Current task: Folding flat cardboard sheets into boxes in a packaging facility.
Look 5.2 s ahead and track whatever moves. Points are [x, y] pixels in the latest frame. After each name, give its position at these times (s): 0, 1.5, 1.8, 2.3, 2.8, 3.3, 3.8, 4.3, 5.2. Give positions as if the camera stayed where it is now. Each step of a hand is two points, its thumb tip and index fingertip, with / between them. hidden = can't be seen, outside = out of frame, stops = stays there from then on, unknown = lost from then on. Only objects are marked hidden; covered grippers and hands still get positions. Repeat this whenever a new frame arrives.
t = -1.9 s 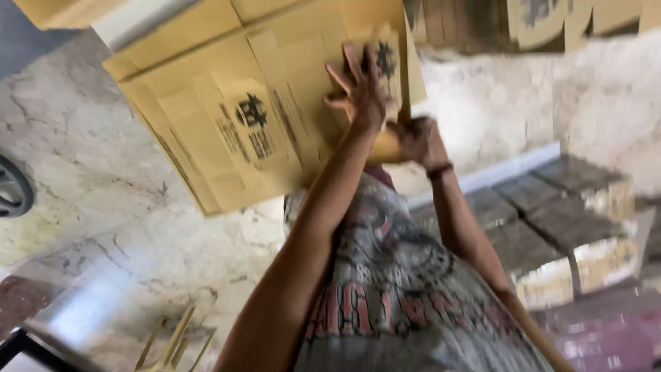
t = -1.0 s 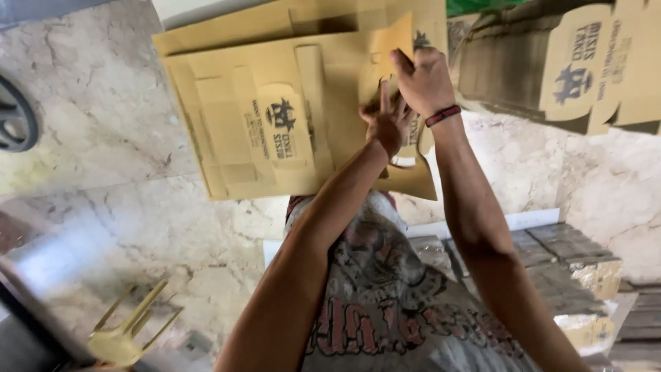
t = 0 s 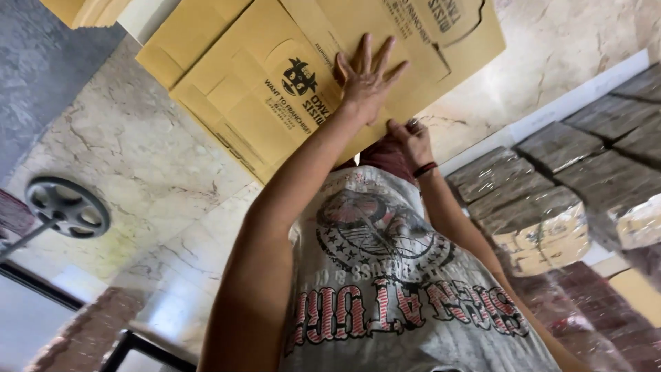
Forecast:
bunch of printed die-cut cardboard sheets: [330, 64] [354, 57] [359, 42] [356, 42] [366, 37] [358, 48] [321, 97] [309, 117] [317, 105]
left hand: [363, 105]/[406, 62] [431, 76]/outside [423, 64]/outside [407, 53]/outside [400, 53]/outside [269, 57]/[241, 26] [229, 86]/[215, 63] [253, 121]/[234, 82] [321, 154]/[311, 110]
right hand: [384, 125]/[389, 135] [421, 83]/[424, 111] [434, 75]/[423, 81] [430, 72]/[429, 97] [440, 82]/[444, 107] [378, 140]/[368, 145] [301, 198]/[303, 199] [304, 198]/[302, 198] [335, 175]/[335, 177]

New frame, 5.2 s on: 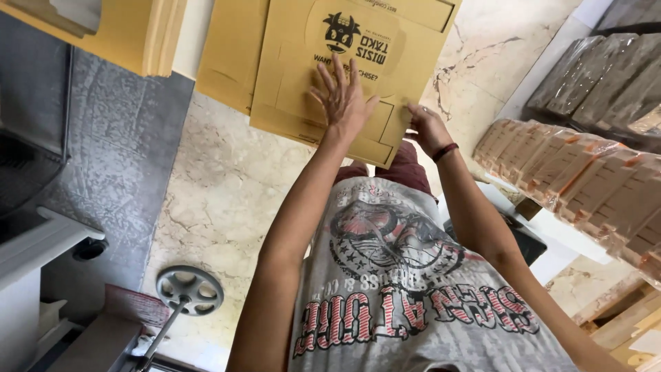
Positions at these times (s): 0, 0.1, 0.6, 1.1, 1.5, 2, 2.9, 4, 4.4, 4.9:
bunch of printed die-cut cardboard sheets: [356, 46] [354, 45] [346, 40] [350, 33] [348, 38] [350, 34] [364, 14] outside outside [346, 20]
left hand: [380, 100]/[353, 57] [392, 89]/[358, 43] [387, 89]/[352, 39] [367, 99]/[366, 48] [379, 91]/[363, 36] [378, 91]/[362, 37] [353, 71]/[373, 35] outside outside [383, 107]/[389, 103]
right hand: [404, 109]/[405, 114] [401, 103]/[400, 106] [390, 101]/[398, 111] [392, 93]/[387, 101] [388, 95]/[390, 105] [387, 96]/[390, 105] [396, 88]/[395, 110] [482, 76]/[480, 83] outside outside

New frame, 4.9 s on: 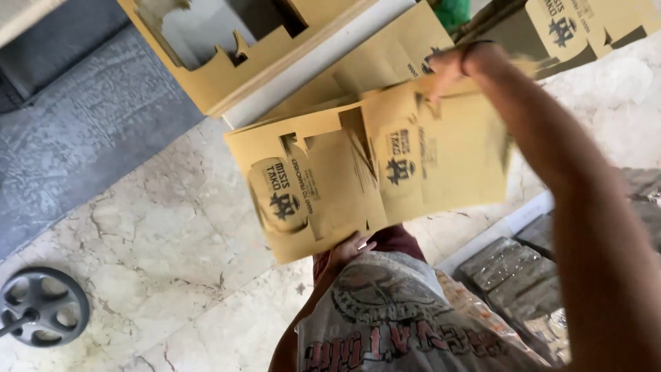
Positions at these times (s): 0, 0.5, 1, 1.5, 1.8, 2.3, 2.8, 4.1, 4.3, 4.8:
bunch of printed die-cut cardboard sheets: [367, 165] [359, 158] [360, 157] [365, 156] [365, 153] [367, 156] [377, 151] [354, 159] stops
flat printed cardboard box blank: hidden hidden hidden hidden hidden [419, 130] [413, 135] outside [643, 17] [574, 2]
left hand: [365, 234]/[369, 232] [332, 233]/[329, 230] [348, 236]/[352, 252] [483, 184]/[489, 141] [461, 180]/[488, 144] [482, 176]/[492, 159] [489, 188]/[496, 171] [471, 182]/[480, 148] [482, 180]/[484, 144] [568, 49]/[528, 28]
right hand: [428, 103]/[429, 72] [475, 113]/[487, 106] [481, 126]/[476, 132] [487, 126]/[494, 128] [508, 87]/[478, 112] [478, 98]/[463, 109] [450, 44]/[450, 57] outside outside outside

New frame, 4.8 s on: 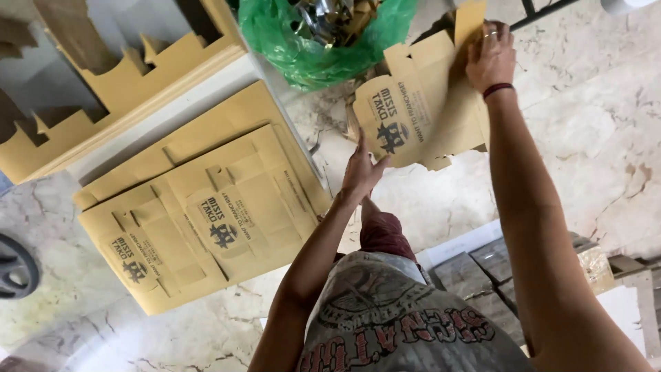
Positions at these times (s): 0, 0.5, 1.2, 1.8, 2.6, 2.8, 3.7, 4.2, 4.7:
bunch of printed die-cut cardboard sheets: [196, 219] [196, 219] [196, 219] [204, 215] [200, 211] [208, 214] [222, 206] [234, 209] [233, 205]
flat printed cardboard box blank: [426, 101] [432, 94] [410, 139] stops
left hand: [389, 163]/[358, 130] [395, 148]/[361, 124] [321, 191]/[317, 169] [284, 214]/[277, 192] [304, 204]/[287, 170] [291, 214]/[282, 182] [261, 229]/[279, 199] [266, 236]/[283, 206] [235, 220]/[276, 211]
right hand: [476, 44]/[487, 25] [473, 53]/[485, 34] [455, 145]/[452, 139] [316, 226]/[329, 230] [309, 232]/[325, 244] [323, 232]/[322, 239] [301, 246]/[308, 239] [270, 253]/[275, 247] [271, 241]/[277, 254]

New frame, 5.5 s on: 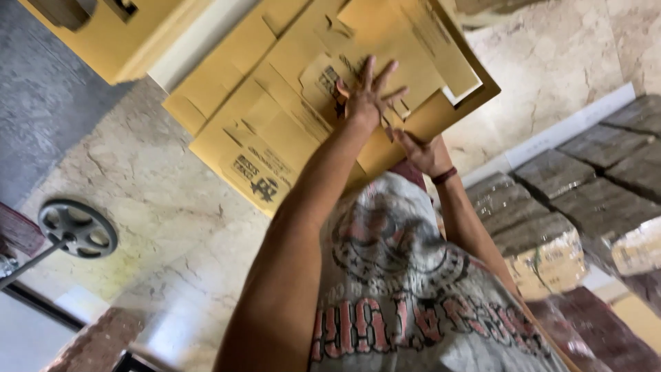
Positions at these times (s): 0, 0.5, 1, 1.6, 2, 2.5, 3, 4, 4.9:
bunch of printed die-cut cardboard sheets: [341, 103] [335, 101] [334, 101] [324, 93] [327, 105] [319, 102] [309, 106] [299, 121] [318, 103]
flat printed cardboard box blank: hidden hidden hidden [375, 64] [385, 65] [372, 61] [367, 54] outside outside
left hand: [348, 100]/[406, 88] [335, 102]/[378, 83] [331, 112]/[372, 82] [414, 91]/[433, 70] [458, 76]/[466, 60] [476, 111]/[465, 101] [469, 121]/[462, 106] [473, 93]/[459, 65] outside
right hand: [397, 130]/[397, 133] [379, 148]/[370, 144] [381, 153]/[374, 148] [476, 80]/[478, 83] [481, 88]/[484, 87] [470, 60]/[474, 60] [447, 59]/[451, 64] outside outside

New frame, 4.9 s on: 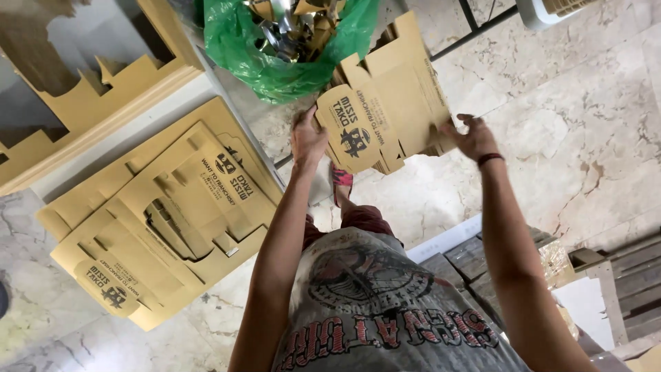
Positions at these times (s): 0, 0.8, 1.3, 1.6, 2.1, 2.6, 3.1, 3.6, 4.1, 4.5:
bunch of printed die-cut cardboard sheets: [165, 227] [165, 227] [165, 227] [171, 233] [130, 261] [159, 249] [111, 281] [156, 242] [167, 245] [169, 240]
flat printed cardboard box blank: [382, 103] [379, 101] [378, 128] [378, 128] [378, 128] [378, 128] [378, 128] [378, 128] hidden hidden
left hand: [328, 129]/[315, 103] [339, 109]/[325, 89] [185, 282]/[156, 287] [128, 325]/[136, 322] [83, 340]/[89, 332] [121, 318]/[120, 311] [64, 365]/[68, 365] [103, 305]/[106, 302] [206, 252]/[155, 232] [189, 256]/[160, 231]
right hand: [438, 131]/[451, 124] [428, 152]/[445, 122] [351, 195]/[364, 179] [248, 255]/[268, 250] [195, 280]/[202, 279] [189, 287]/[205, 295] [173, 299]/[189, 299] [206, 268]/[215, 260] [182, 284]/[196, 281] [183, 283]/[192, 279]

